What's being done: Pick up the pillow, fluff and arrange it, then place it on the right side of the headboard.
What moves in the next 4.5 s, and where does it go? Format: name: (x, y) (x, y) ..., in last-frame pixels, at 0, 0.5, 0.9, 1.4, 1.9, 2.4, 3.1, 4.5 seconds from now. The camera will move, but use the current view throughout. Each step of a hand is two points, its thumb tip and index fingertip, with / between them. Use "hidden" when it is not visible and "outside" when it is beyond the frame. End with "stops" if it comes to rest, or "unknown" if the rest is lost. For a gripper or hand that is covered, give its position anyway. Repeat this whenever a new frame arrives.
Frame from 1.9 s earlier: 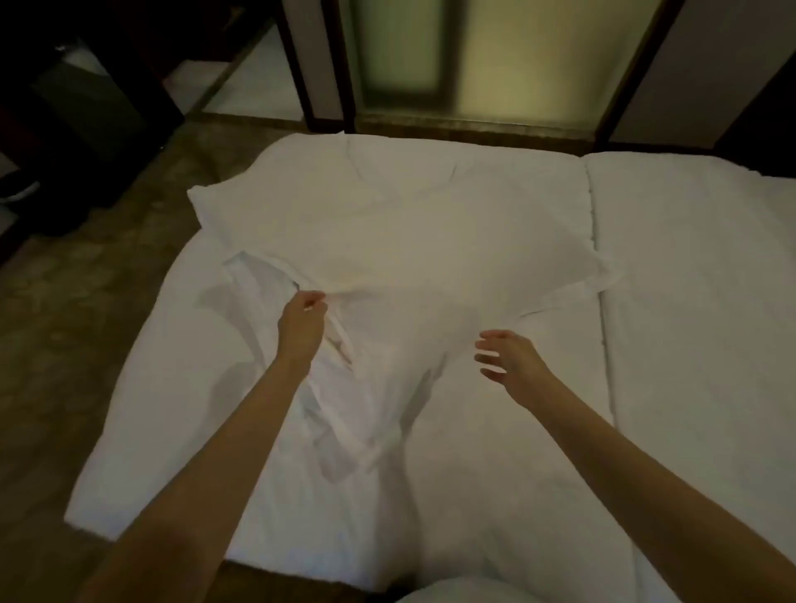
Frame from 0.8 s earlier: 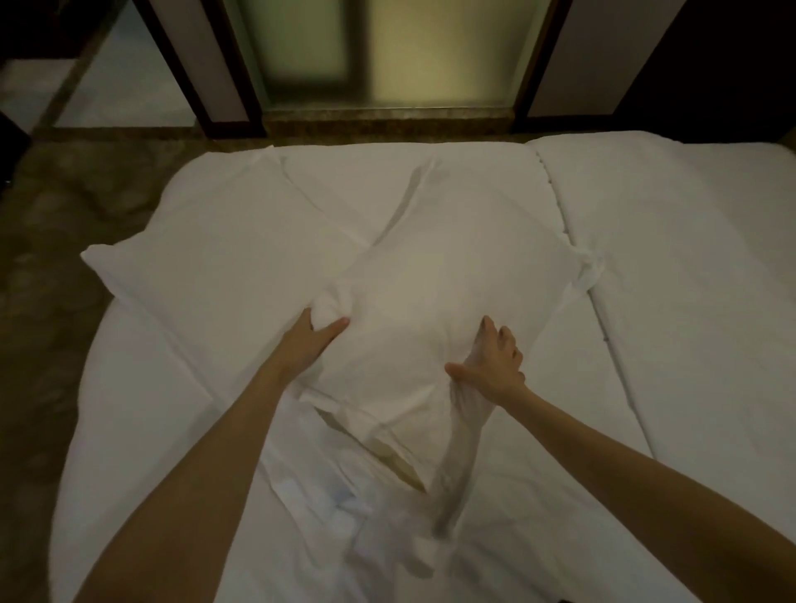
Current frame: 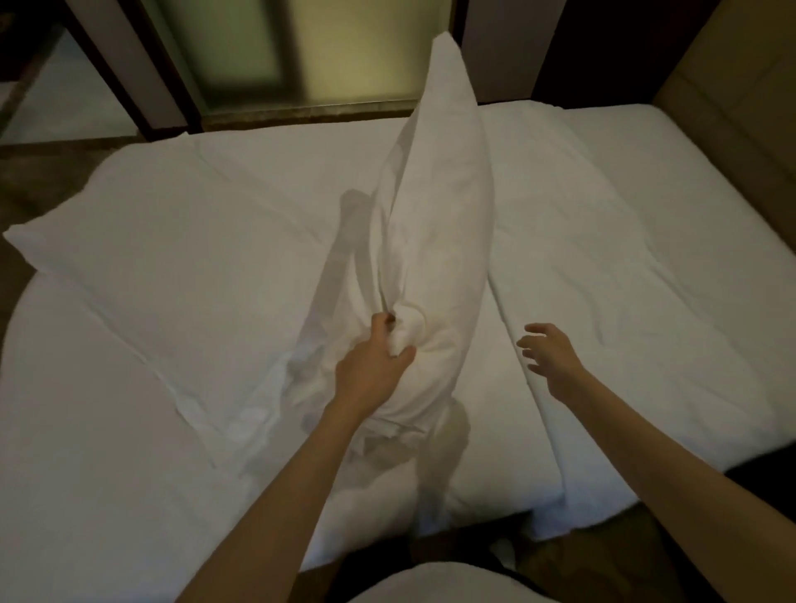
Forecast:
white pillow: (429, 261) (546, 359) (555, 348) (525, 312) (548, 310) (725, 317) outside (749, 78)
left hand: (413, 344)/(391, 316) (529, 374)/(513, 359) (493, 319)/(469, 304) (451, 278)/(435, 293) (475, 279)/(475, 304) (658, 245)/(677, 272) outside (718, 67)/(692, 68)
right hand: (519, 346)/(522, 333) (625, 380)/(619, 376) (618, 350)/(635, 347) (570, 309)/(591, 324) (609, 310)/(596, 340) (768, 289)/(749, 319) outside (792, 44)/outside

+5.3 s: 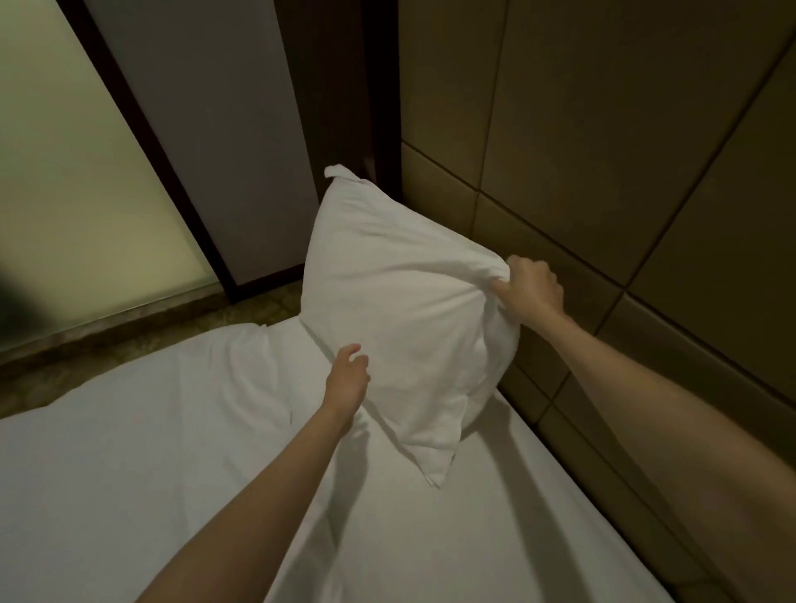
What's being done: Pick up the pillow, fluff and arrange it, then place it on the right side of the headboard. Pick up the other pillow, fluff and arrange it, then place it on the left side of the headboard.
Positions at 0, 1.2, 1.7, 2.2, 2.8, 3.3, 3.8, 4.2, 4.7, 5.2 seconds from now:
white pillow: (404, 317) (416, 337) (439, 309) (442, 335) (451, 340) (441, 343) stops
left hand: (361, 357)/(361, 345) (372, 386)/(381, 408) (372, 320)/(404, 324) (402, 361)/(387, 361) (437, 392)/(447, 392) (441, 493)/(480, 493) outside unknown
right hand: (492, 277)/(507, 283) (465, 354)/(490, 350) (475, 289)/(475, 293) (498, 339)/(536, 330) (617, 380)/(627, 386) (783, 465)/(784, 467) outside unknown

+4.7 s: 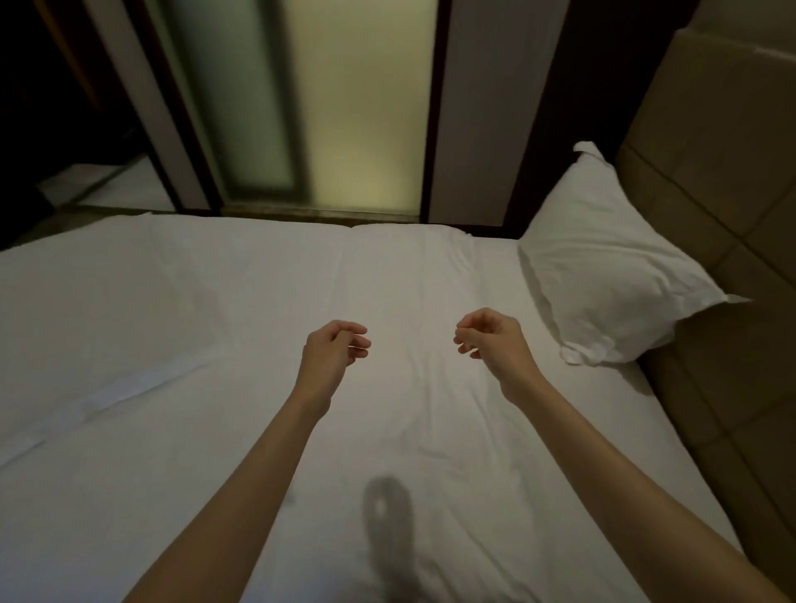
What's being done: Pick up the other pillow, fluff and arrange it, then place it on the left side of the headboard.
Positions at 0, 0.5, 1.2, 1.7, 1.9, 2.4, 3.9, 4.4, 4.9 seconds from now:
white pillow: (93, 323) (93, 323) (93, 323) (93, 323) (93, 323) (75, 312) (218, 311) (341, 402) (337, 428)
left hand: (345, 337)/(366, 334) (71, 387)/(89, 384) outside outside outside (12, 349)/outside (97, 277)/(83, 258) (263, 369)/(267, 352) (272, 402)/(260, 411)
right hand: (459, 337)/(460, 332) (197, 373)/(188, 369) (120, 343)/(108, 338) (79, 312)/(117, 301) (88, 305)/(134, 290) (108, 316)/(159, 300) (242, 261)/(235, 275) (404, 408)/(409, 412) (396, 443)/(409, 444)

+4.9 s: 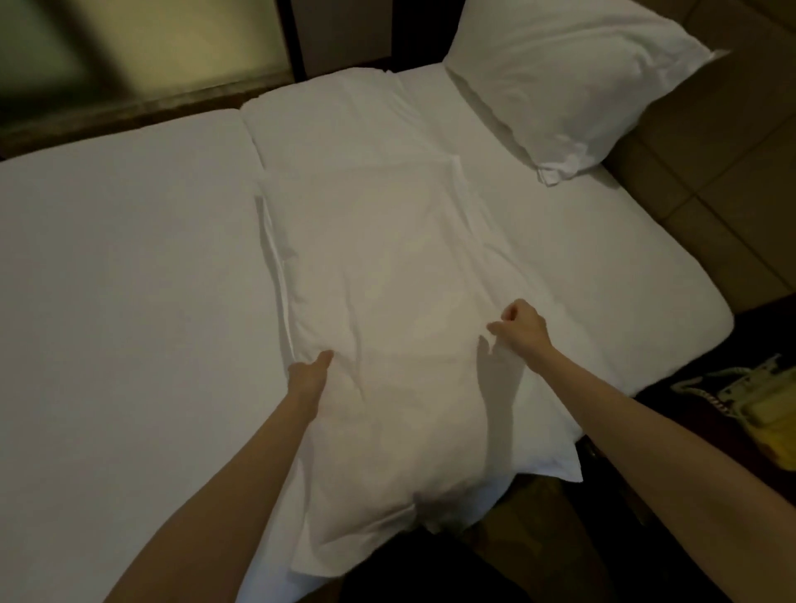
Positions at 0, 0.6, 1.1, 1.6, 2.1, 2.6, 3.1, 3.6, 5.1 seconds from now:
white pillow: (398, 342) (391, 322) (434, 316) (634, 276) outside outside outside (785, 184) outside
left hand: (332, 351)/(313, 366) (338, 279)/(331, 297) (363, 268)/(350, 266) (563, 244)/(529, 236) (681, 182)/(624, 174) (688, 153)/(622, 170) (694, 145)/(664, 134) (675, 133)/(660, 125) (761, 48)/(748, 50)
right hand: (489, 327)/(503, 322) (434, 277)/(474, 279) (487, 248)/(498, 250) (748, 180)/(744, 188) outside outside outside outside outside

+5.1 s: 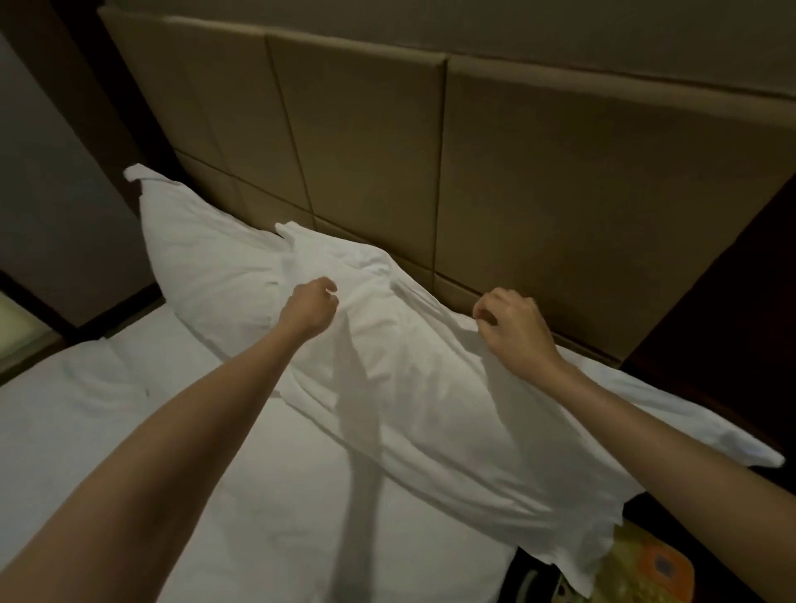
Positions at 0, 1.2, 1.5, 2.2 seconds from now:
white pillow: (448, 392) (395, 359) (426, 383) (452, 410)
left hand: (330, 296)/(332, 290) (184, 379)/(204, 378) (246, 368)/(264, 368) (286, 385)/(302, 387)
right hand: (483, 316)/(476, 317) (334, 286)/(332, 262) (432, 333)/(430, 307) (516, 380)/(503, 365)

